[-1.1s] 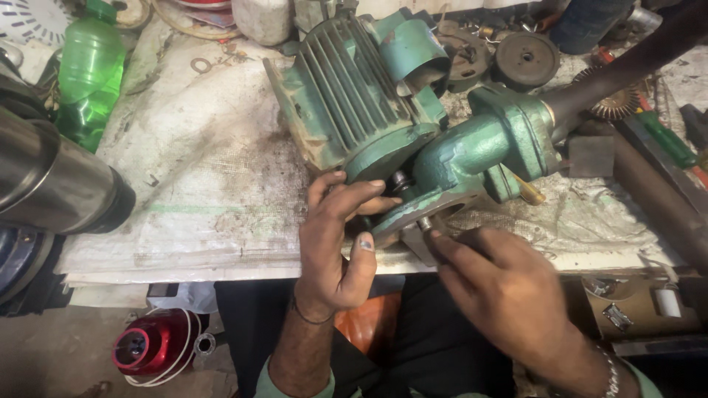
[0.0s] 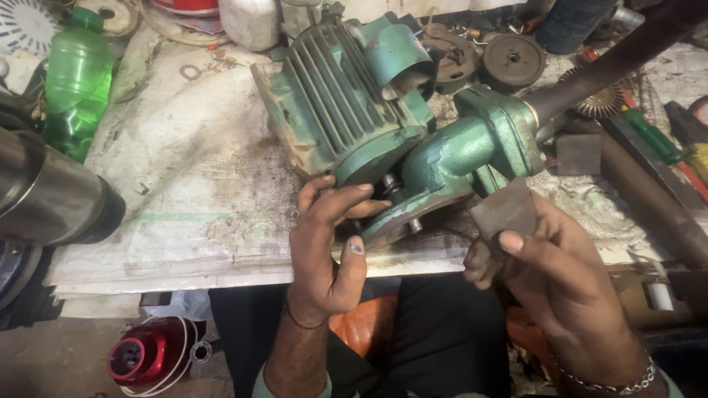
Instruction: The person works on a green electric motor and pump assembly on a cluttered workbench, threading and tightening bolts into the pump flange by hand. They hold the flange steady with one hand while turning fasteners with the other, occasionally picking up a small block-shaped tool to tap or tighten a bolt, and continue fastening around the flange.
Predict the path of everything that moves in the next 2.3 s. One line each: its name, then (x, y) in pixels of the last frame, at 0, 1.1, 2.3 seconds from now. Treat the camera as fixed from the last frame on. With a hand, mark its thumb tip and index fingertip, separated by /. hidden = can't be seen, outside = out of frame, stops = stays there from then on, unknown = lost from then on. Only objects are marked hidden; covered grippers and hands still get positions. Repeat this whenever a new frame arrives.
small grey-brown square of sandpaper: (503, 213) (475, 226) (441, 235)
right hand: (512, 235)/(487, 211) (526, 211)/(461, 206) (442, 263)/(431, 227)

